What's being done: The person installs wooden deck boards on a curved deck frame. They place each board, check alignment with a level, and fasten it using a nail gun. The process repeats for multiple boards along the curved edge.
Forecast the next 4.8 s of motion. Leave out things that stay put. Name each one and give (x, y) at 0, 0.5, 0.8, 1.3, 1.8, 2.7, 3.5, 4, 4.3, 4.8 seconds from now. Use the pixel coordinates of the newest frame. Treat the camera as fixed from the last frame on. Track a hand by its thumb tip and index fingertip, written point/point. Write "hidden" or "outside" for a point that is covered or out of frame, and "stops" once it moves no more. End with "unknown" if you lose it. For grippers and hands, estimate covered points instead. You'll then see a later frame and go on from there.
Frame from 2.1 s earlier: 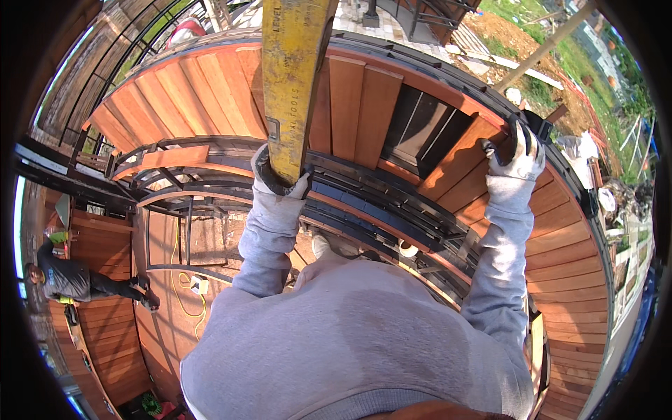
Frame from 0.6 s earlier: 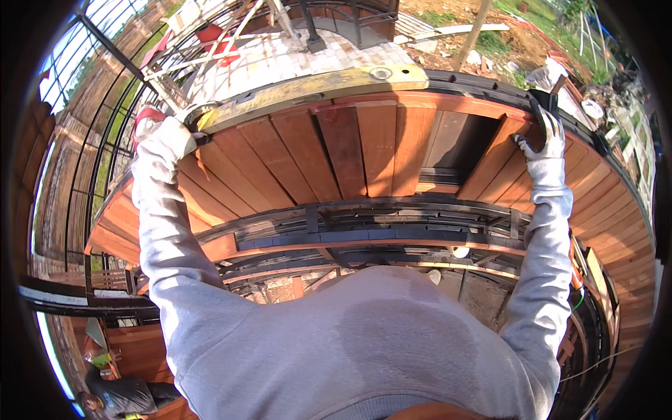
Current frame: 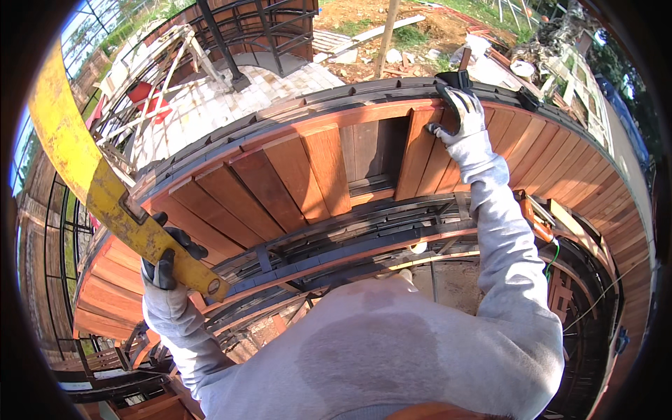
yellow spirit level: (110, 199) (345, 124) (367, 111) (366, 110) (369, 111) stops
left hand: (168, 250)/(165, 214) (380, 179)/(369, 155) (392, 157)/(385, 140) (400, 160)/(388, 146) (402, 156)/(390, 144) stops
right hand: (433, 126)/(443, 88) (426, 127)/(440, 91) (424, 127)/(438, 92) (428, 128)/(434, 101) (424, 130)/(436, 100) (424, 128)/(436, 104) (425, 129)/(437, 103) (424, 130)/(435, 103) (425, 128)/(437, 102) (422, 130)/(440, 91)

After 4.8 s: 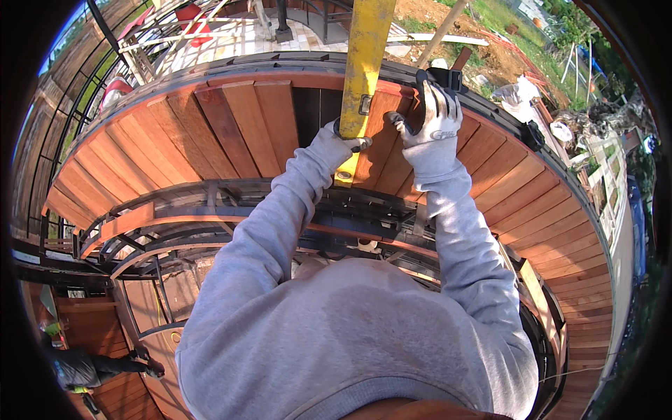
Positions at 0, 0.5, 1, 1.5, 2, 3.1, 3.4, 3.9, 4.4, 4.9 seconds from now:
yellow spirit level: (359, 89) (358, 91) (224, 85) (206, 66) (218, 75) (197, 75) stops
orange nail gun: (497, 270) (497, 270) (497, 270) (497, 270) (497, 270) (497, 270) (498, 273) (484, 259) (489, 274) (427, 218)
left hand: (371, 143)/(360, 127) (371, 141)/(360, 121) (250, 123)/(213, 91) (143, 111)/(150, 81) (151, 100)/(163, 74) (352, 169)/(349, 166) (344, 167)/(342, 160) (355, 172)/(347, 171) (359, 178)/(355, 171) (365, 180)/(363, 166)
right hand: (391, 117)/(422, 82) (393, 114)/(418, 82) (395, 116)/(422, 81) (405, 117)/(427, 80) (404, 121)/(429, 82) (388, 121)/(422, 82) (464, 250)/(494, 232) (485, 277)/(501, 256) (475, 276)/(488, 266) (422, 216)/(419, 203)

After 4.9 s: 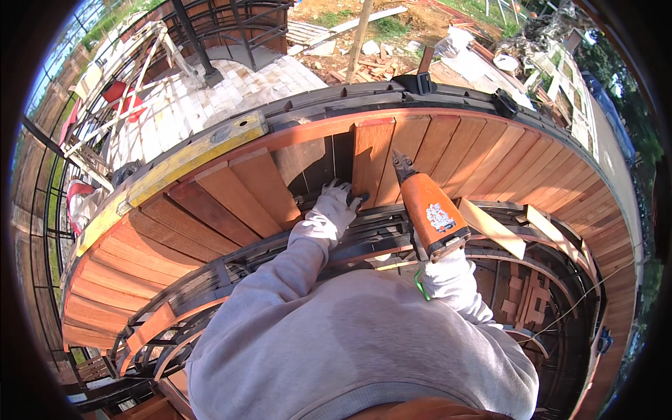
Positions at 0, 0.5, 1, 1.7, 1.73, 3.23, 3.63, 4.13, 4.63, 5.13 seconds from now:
orange nail gun: (430, 212) (427, 200) (406, 206) (388, 242) (388, 243) (378, 240) (394, 236) (404, 229) stops
left hand: (360, 200)/(351, 188) (361, 204)/(354, 191) (361, 203)/(353, 188) (361, 178)/(340, 160) (361, 179)/(341, 161) (355, 176)/(342, 166) (339, 178)/(332, 176) (249, 149)/(241, 118) (199, 181)/(185, 141) (168, 308)/(144, 265)
right hand: (431, 220)/(423, 208) (409, 215)/(411, 201) (403, 209)/(397, 191) (396, 261)/(398, 235) (395, 261)/(396, 235) (398, 246)/(387, 226) (415, 247)/(406, 225) (416, 240)/(413, 231) (421, 247)/(415, 224) (424, 248)/(420, 220)

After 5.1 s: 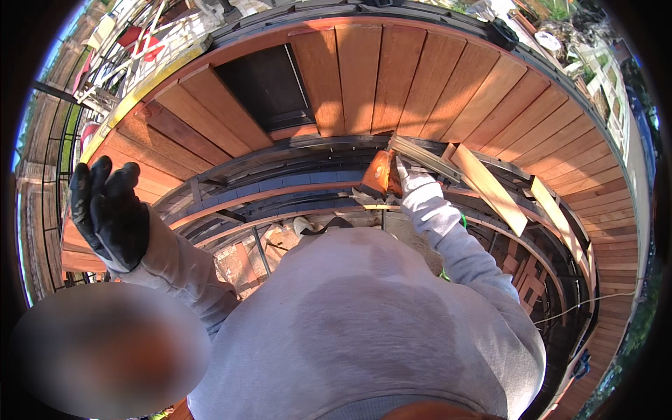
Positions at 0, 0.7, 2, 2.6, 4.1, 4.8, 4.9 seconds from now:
orange nail gun: (386, 171) (487, 173) (495, 184) stops
reddish wooden board: (227, 109) (227, 109) (227, 109) (261, 103) (277, 91) (301, 90) (301, 89)
left hand: (99, 194)/(92, 161) (289, 204)/(292, 191) (252, 189)/(249, 177) (255, 189)/(251, 166) (290, 102)/(285, 93) (305, 132)/(302, 123) (305, 132)/(303, 124)
right hand: (401, 190)/(401, 158) (478, 193)/(502, 168) (294, 132)/(293, 105) (313, 106)/(312, 115) (382, 164)/(387, 156) (379, 162)/(386, 155) (377, 161)/(385, 154)

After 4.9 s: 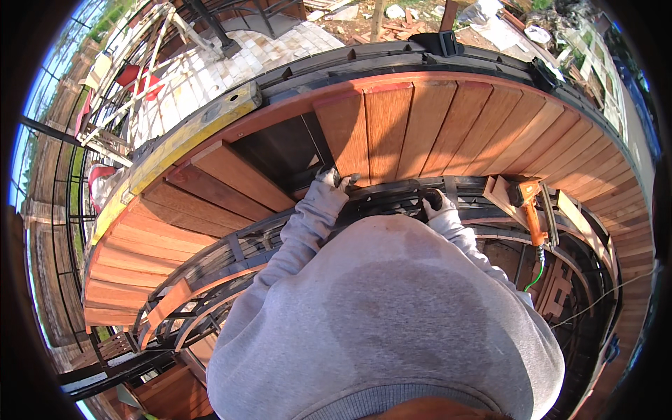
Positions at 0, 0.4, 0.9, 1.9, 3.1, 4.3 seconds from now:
yellow spirit level: (155, 163) (155, 163) (155, 163) (155, 163) (152, 164) (190, 180)
reddish wooden board: (344, 136) (346, 133) (346, 135) (351, 131) (354, 154) (345, 162)
left hand: (349, 179)/(345, 170) (350, 179)/(347, 170) (353, 179)/(348, 170) (353, 177)/(351, 166) (149, 190)/(140, 159) (142, 174)/(146, 157)
right hand: (422, 200)/(427, 192) (424, 201)/(427, 193) (423, 201)/(427, 192) (418, 180)/(422, 156) (366, 120)/(375, 64) (362, 112)/(368, 68)

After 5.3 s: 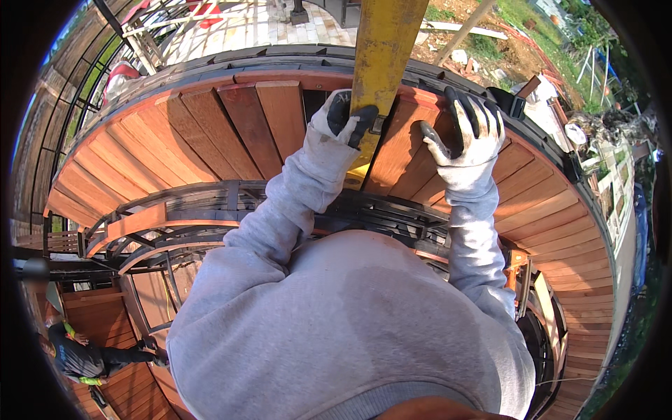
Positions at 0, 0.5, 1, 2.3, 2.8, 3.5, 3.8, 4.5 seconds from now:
left hand: (372, 109)/(367, 99) (379, 156)/(376, 138) (381, 158)/(376, 146) (366, 182)/(364, 163) (365, 182)/(364, 166) (364, 183)/(363, 169) (364, 183)/(361, 169) (365, 182)/(364, 164)
right hand: (429, 128)/(453, 95) (425, 137)/(437, 101) (425, 139)/(449, 97) (431, 137)/(439, 101) (429, 139)/(436, 108) (427, 139)/(435, 107) (428, 140)/(435, 107) (427, 138)/(438, 102)

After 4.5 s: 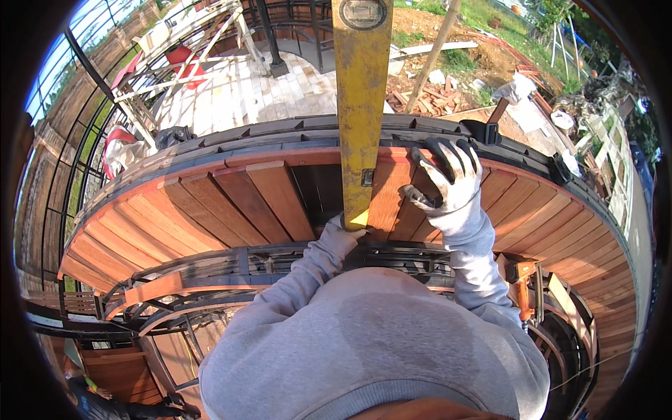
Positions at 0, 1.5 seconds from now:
yellow spirit level: (359, 145) (295, 132)
reddish wooden board: (388, 196) (354, 184)
left hand: (365, 232)/(362, 215) (348, 227)/(343, 214)
right hand: (411, 188)/(415, 153) (510, 291)/(533, 271)

